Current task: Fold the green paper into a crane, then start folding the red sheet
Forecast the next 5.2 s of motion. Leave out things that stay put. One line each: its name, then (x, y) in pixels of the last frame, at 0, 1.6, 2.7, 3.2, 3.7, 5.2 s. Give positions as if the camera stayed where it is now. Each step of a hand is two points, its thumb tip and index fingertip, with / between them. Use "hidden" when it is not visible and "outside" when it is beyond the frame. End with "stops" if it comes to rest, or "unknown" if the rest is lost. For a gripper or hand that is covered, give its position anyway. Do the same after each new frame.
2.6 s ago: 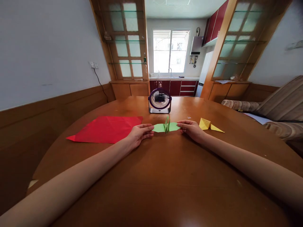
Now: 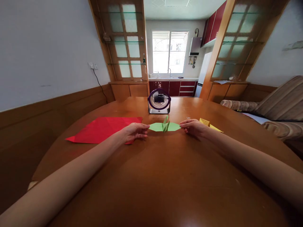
green paper crane: (165, 127) (200, 120) (198, 120) stops
red paper sheet: (106, 129) (106, 129) (106, 129) (106, 129) (106, 129) (121, 131)
left hand: (150, 126)/(149, 128) (188, 114)/(185, 118) (186, 114)/(183, 118) (182, 112)/(183, 117) (179, 103)/(183, 105) (152, 136)/(153, 131)
right hand: (180, 127)/(181, 125) (212, 115)/(212, 113) (210, 115)/(210, 115) (211, 109)/(211, 113) (215, 96)/(214, 101) (173, 136)/(170, 135)

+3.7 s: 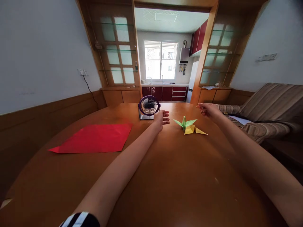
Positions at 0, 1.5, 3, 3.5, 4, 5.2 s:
red paper sheet: (95, 138) (109, 140) (128, 143) (128, 141) (144, 140) (148, 145)
left hand: (165, 110)/(169, 112) (140, 143)/(142, 138) (120, 134)/(117, 127) (110, 133)/(103, 127) (130, 138)/(132, 130) (137, 133)/(131, 127)
right hand: (196, 103)/(197, 108) (160, 141)/(157, 141) (159, 143)/(153, 139) (159, 143)/(153, 139) (157, 142)/(153, 133) unknown

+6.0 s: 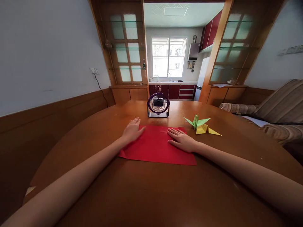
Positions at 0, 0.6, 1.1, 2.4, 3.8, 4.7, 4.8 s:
red paper sheet: (157, 143) (157, 143) (156, 141) (151, 140) (152, 139) (153, 136) (152, 136)
left hand: (146, 128)/(140, 120) (147, 131)/(138, 125) (142, 129)/(135, 122) (165, 134)/(164, 135) (158, 121)/(159, 131) (147, 133)/(143, 136) (145, 134)/(142, 136)
right hand: (167, 141)/(166, 131) (170, 138)/(168, 130) (179, 133)/(178, 126) (173, 136)/(168, 129) (173, 132)/(175, 136) (171, 134)/(170, 127) (171, 135)/(170, 127)

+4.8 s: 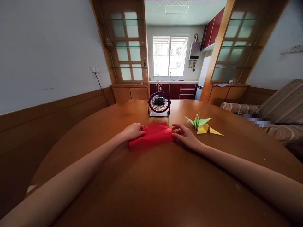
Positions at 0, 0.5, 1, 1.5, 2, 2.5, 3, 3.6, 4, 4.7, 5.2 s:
red paper sheet: (153, 135) (152, 137) (152, 137) (153, 139) (159, 144) (160, 140) (161, 141) (162, 143) (165, 144) (166, 143) (163, 142)
left hand: (146, 133)/(143, 135) (145, 132)/(142, 132) (145, 133)/(144, 129) (148, 134)/(144, 133) (154, 138)/(150, 135) (149, 133)/(146, 131) (149, 133)/(146, 132) (147, 133)/(145, 132) (146, 135)/(146, 133) (144, 134)/(145, 132) (143, 131)/(143, 130)
right hand: (173, 134)/(172, 127) (172, 137)/(170, 135) (172, 136)/(171, 138) (173, 135)/(172, 136) (173, 132)/(172, 131) (176, 129)/(176, 130) (177, 127)/(177, 128) (179, 127)/(179, 127) (183, 126)/(186, 130) (182, 124)/(185, 129) (180, 125)/(180, 129)

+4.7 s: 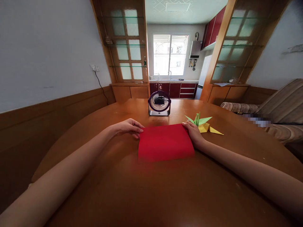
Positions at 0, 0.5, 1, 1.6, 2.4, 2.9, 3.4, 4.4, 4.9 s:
red paper sheet: (165, 142) (162, 141) (157, 142) (159, 143) (154, 139) (154, 138) (156, 137) (156, 135) (157, 135)
left hand: (144, 132)/(144, 131) (143, 129)/(143, 129) (142, 129)/(143, 128) (163, 142)/(164, 133) (155, 136)/(155, 129) (150, 135)/(150, 132) (159, 151)/(158, 136) (157, 148)/(159, 147) (155, 147)/(158, 145)
right hand: (182, 123)/(185, 128) (180, 124)/(180, 128) (175, 132)/(178, 135) (177, 131)/(177, 131) (165, 147)/(158, 138) (165, 154)/(157, 143) (166, 152)/(161, 142) (167, 153)/(163, 144) (172, 149)/(163, 146)

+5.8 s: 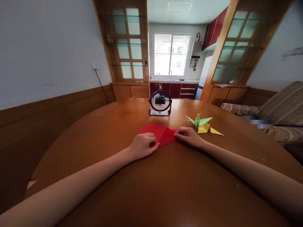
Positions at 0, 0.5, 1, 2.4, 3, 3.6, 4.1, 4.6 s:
left hand: (159, 143)/(154, 147) (158, 144)/(164, 142) (159, 144)/(164, 141) (160, 144)/(165, 136) (162, 146)/(164, 135) (165, 146)/(163, 140) (167, 146)/(161, 140) (158, 151)/(164, 141)
right hand: (174, 135)/(175, 138) (173, 136)/(170, 135) (173, 137)/(169, 136) (174, 139)/(168, 138) (173, 149)/(167, 147) (180, 138)/(185, 143) (181, 137)/(185, 143) (181, 138)/(183, 141)

